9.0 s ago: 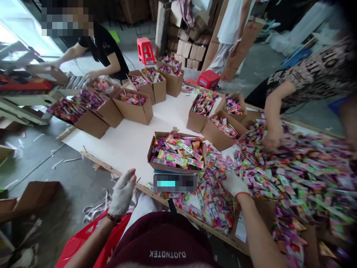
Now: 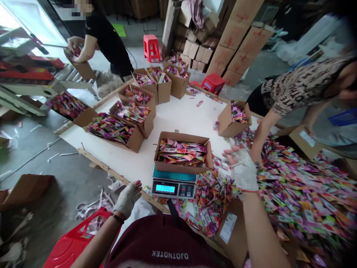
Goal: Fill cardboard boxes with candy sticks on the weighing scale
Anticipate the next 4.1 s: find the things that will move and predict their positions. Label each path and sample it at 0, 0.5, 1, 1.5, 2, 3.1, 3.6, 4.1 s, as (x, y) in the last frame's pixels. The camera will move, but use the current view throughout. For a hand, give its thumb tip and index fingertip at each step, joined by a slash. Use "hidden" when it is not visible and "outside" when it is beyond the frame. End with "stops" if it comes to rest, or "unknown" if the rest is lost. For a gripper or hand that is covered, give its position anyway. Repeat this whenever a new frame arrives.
handful of wrapped candy sticks: hidden (212, 183) (229, 155) hidden hidden hidden hidden hidden
left hand: (135, 183)/(139, 182) (137, 182)/(141, 180) (141, 181)/(146, 179) (134, 184)/(138, 183) (136, 175)/(140, 174) (143, 178)/(146, 177) stops
right hand: (222, 158)/(225, 149) (211, 196)/(210, 189) (233, 161)/(226, 163) (196, 147)/(192, 127) (193, 147)/(194, 131) (232, 140)/(231, 144) unknown

